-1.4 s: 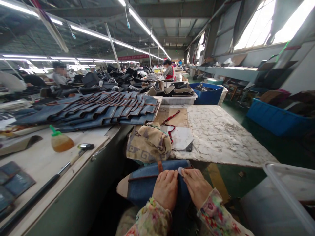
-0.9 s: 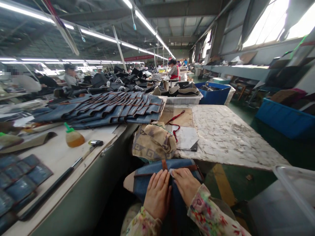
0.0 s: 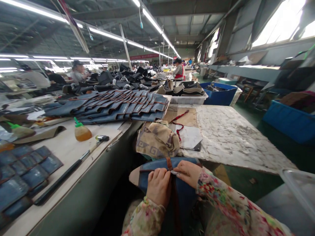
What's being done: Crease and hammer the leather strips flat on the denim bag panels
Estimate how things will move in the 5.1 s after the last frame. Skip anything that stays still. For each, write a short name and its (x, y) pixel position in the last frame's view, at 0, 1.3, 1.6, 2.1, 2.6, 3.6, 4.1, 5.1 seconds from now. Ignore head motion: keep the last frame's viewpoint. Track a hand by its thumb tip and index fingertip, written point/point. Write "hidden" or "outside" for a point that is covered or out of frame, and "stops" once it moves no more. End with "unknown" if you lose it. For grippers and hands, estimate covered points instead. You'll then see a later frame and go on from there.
black-handled hammer: (75, 167) (75, 167) (75, 167) (75, 167) (75, 167) (106, 193) (127, 210) (141, 196)
left hand: (169, 178)/(172, 175) (160, 182)/(164, 172) (151, 183)/(154, 173) (138, 185)/(141, 175) (135, 179)/(138, 174) unknown
right hand: (178, 176)/(173, 174) (171, 175)/(163, 174) (161, 176)/(155, 176) (147, 178)/(142, 179) (181, 178)/(170, 176) (189, 193)/(180, 183) (190, 192)/(181, 182) (192, 191)/(183, 182)

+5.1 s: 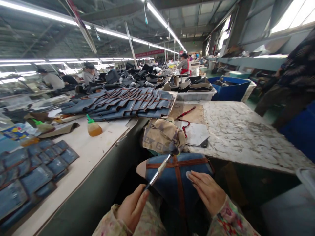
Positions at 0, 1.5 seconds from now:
black-handled hammer: (148, 187) (139, 192)
left hand: (147, 194)/(149, 198) (137, 200)/(140, 203)

